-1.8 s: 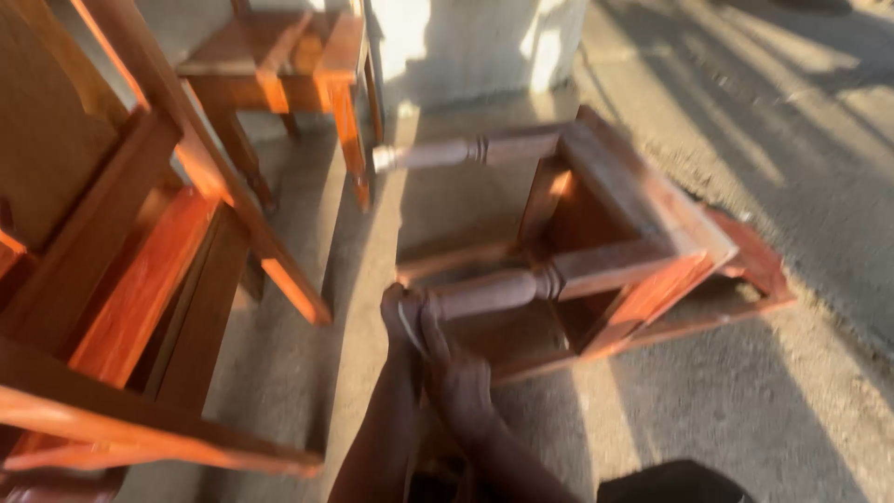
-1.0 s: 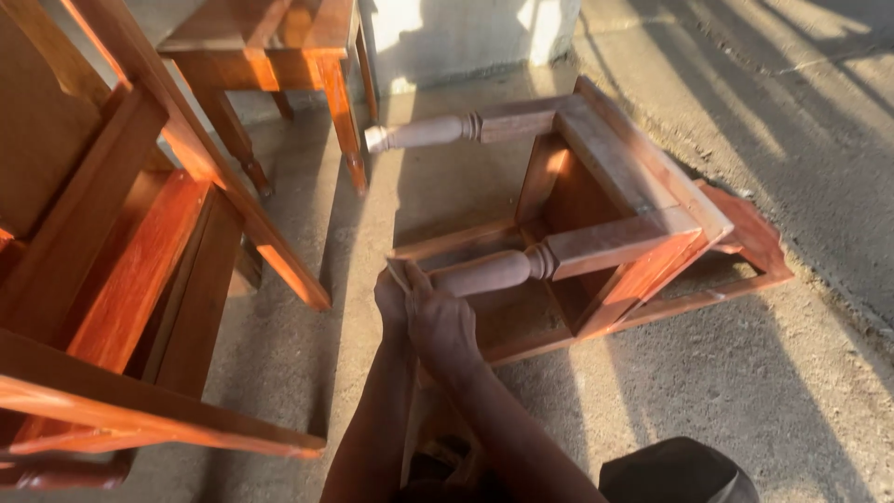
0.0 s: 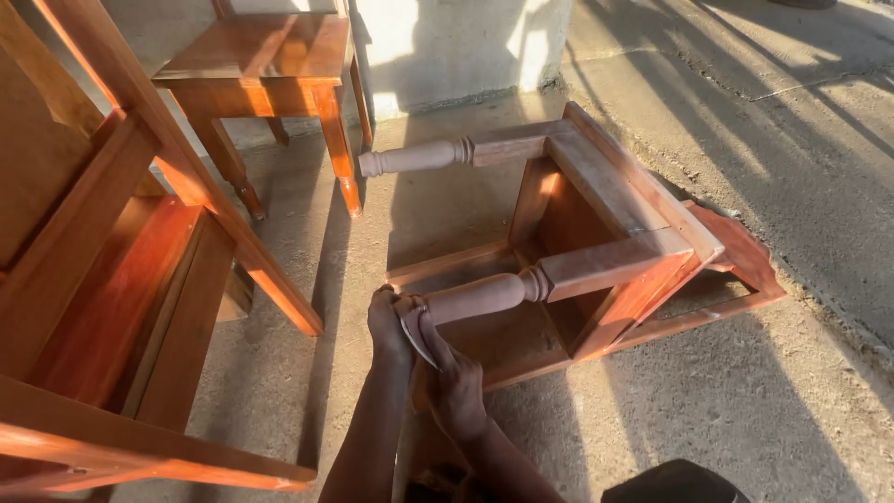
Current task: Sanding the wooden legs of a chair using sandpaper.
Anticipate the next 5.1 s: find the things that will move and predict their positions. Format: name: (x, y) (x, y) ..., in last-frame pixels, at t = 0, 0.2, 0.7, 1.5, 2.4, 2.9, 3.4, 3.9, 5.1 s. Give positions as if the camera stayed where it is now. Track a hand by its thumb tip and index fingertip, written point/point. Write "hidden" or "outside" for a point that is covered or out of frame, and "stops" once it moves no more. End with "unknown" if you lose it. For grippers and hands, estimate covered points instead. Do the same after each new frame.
folded piece of dark sandpaper: (418, 337) (413, 302) (437, 364) (456, 379) (433, 331) (417, 272) (425, 293) (426, 300) (379, 289)
left hand: (394, 280)/(396, 286) (390, 284)/(402, 282) (365, 294)/(368, 296) (415, 407)/(411, 334) (386, 285)/(396, 319) (387, 281)/(396, 317) (393, 279)/(397, 313) (389, 279)/(393, 315) (390, 293)/(416, 287)
right hand: (432, 345)/(426, 307) (420, 321)/(418, 284) (437, 364)/(429, 333) (445, 364)/(439, 377) (433, 317)/(438, 312) (412, 272)/(431, 282) (421, 277)/(437, 291) (417, 281)/(427, 276) (368, 278)/(381, 281)

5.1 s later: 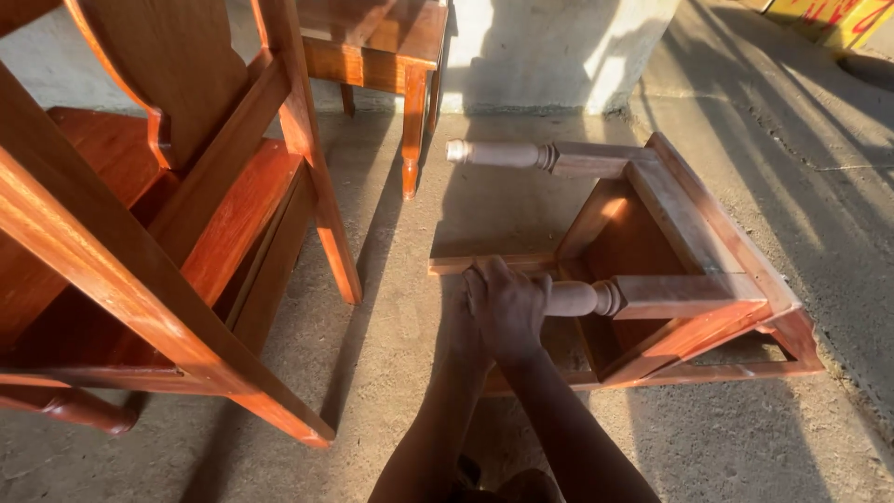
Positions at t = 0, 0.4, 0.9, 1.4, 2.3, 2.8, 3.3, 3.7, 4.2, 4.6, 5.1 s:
folded piece of dark sandpaper: (476, 282) (473, 272) (476, 270) (483, 290) (484, 293) (554, 301) (547, 348) hidden hidden hidden (576, 315)
left hand: (470, 288)/(498, 287) (488, 281)/(504, 279) (472, 282)/(500, 275) (473, 286)/(500, 283) (466, 288)/(495, 278) (439, 275)/(472, 269) (478, 273)/(486, 286) (511, 275)/(510, 295) (515, 290)/(518, 299) (513, 283)/(514, 297) (495, 276)/(502, 291)
right hand: (469, 269)/(479, 275) (469, 267)/(479, 278) (466, 270)/(483, 276) (474, 285)/(484, 275) (476, 285)/(483, 281) (539, 304)/(547, 303) (535, 343)/(533, 332) (500, 319)/(513, 325) (519, 314)/(521, 312) (518, 318)/(520, 317) (562, 301)/(576, 306)

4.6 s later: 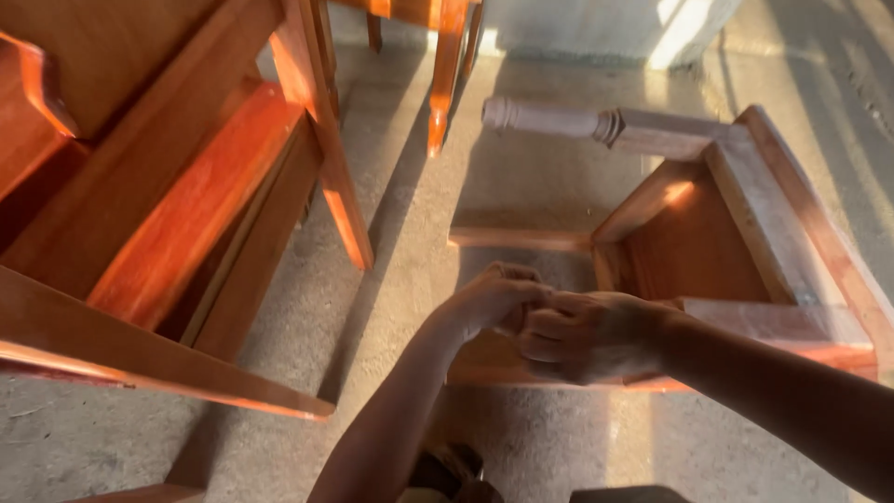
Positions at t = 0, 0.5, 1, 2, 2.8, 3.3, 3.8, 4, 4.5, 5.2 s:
folded piece of dark sandpaper: hidden (619, 353) (546, 335) (527, 383) (537, 310) (688, 343) (668, 350) (659, 304) (668, 296) (663, 313)
left hand: (542, 296)/(541, 312) (522, 287)/(528, 305) (502, 289)/(502, 306) (507, 286)/(508, 318) (492, 268)/(503, 290) (605, 346)/(576, 301) (547, 324)/(541, 306) (552, 324)/(548, 306) (551, 326)/(551, 308) (549, 320)/(549, 301)
right hand: (548, 350)/(551, 352) (603, 333)/(620, 340) (543, 289)/(550, 305) (519, 374)/(547, 375) (537, 291)/(547, 317) (693, 328)/(707, 343) (680, 339)/(686, 355) (668, 285)/(674, 305) (669, 289)/(684, 300) (675, 291)/(683, 314)

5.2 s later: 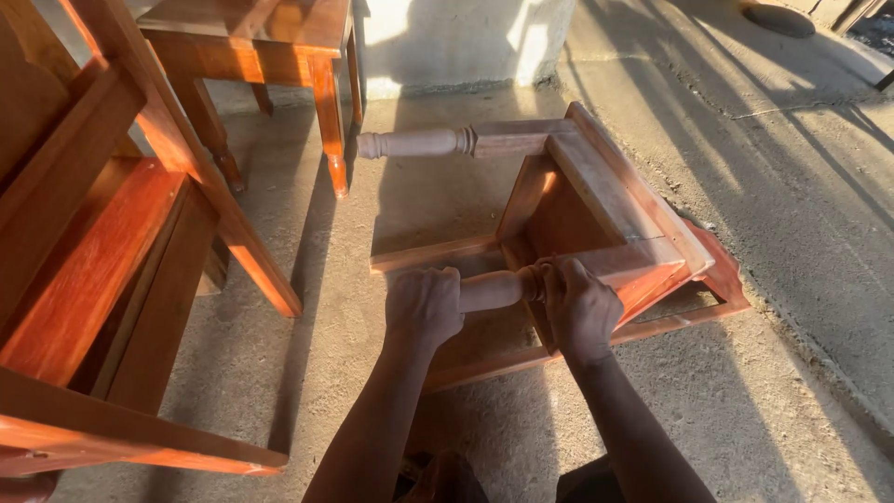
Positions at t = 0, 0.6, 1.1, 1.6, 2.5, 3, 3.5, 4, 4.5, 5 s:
folded piece of dark sandpaper: (545, 282) (547, 287) (524, 270) (543, 305) (565, 349) (550, 271) (558, 293) (560, 294) (535, 273) (535, 320)
right hand: (548, 261)/(560, 280) (543, 274)/(555, 278) (522, 255)/(530, 264) (540, 292)/(550, 305) (574, 333)/(575, 334) (552, 262)/(559, 249) (559, 286)/(562, 287) (563, 298)/(569, 299) (533, 262)/(542, 265) (541, 312)/(546, 331)

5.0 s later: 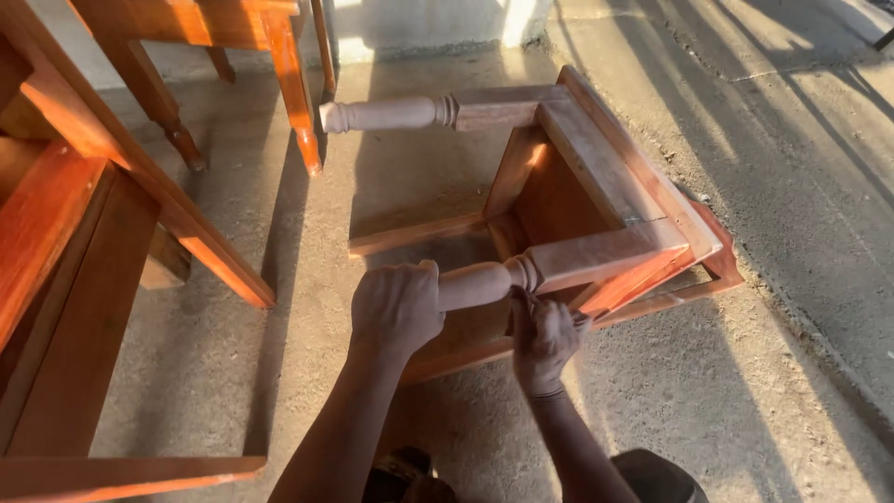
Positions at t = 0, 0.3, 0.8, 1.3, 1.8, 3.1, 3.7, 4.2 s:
folded piece of dark sandpaper: (518, 310) (590, 284) (507, 289) (503, 289) (506, 361) (389, 327) (480, 302) (493, 373)
left hand: (426, 303)/(421, 291) (423, 305)/(420, 294) (425, 315)/(418, 301) (433, 307)/(430, 297) (447, 299)/(433, 284) (391, 283)/(401, 308) (389, 278)/(388, 318) (388, 280)/(385, 312)
right hand: (525, 302)/(530, 322) (575, 306)/(600, 294) (509, 316)/(509, 295) (504, 318)/(499, 286) (508, 345)/(506, 347) (389, 338)/(392, 322) (477, 313)/(486, 298) (472, 363)/(479, 361)

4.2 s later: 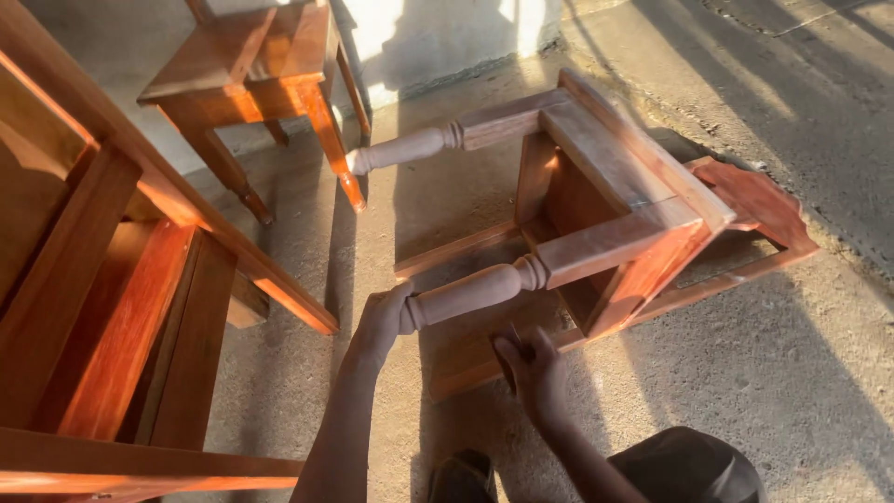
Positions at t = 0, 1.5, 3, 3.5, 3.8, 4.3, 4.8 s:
folded piece of dark sandpaper: (508, 355) outside hidden hidden hidden (384, 324) (377, 320)
left hand: (409, 282)/(411, 311) outside unknown
right hand: (488, 347)/(496, 345) outside unknown

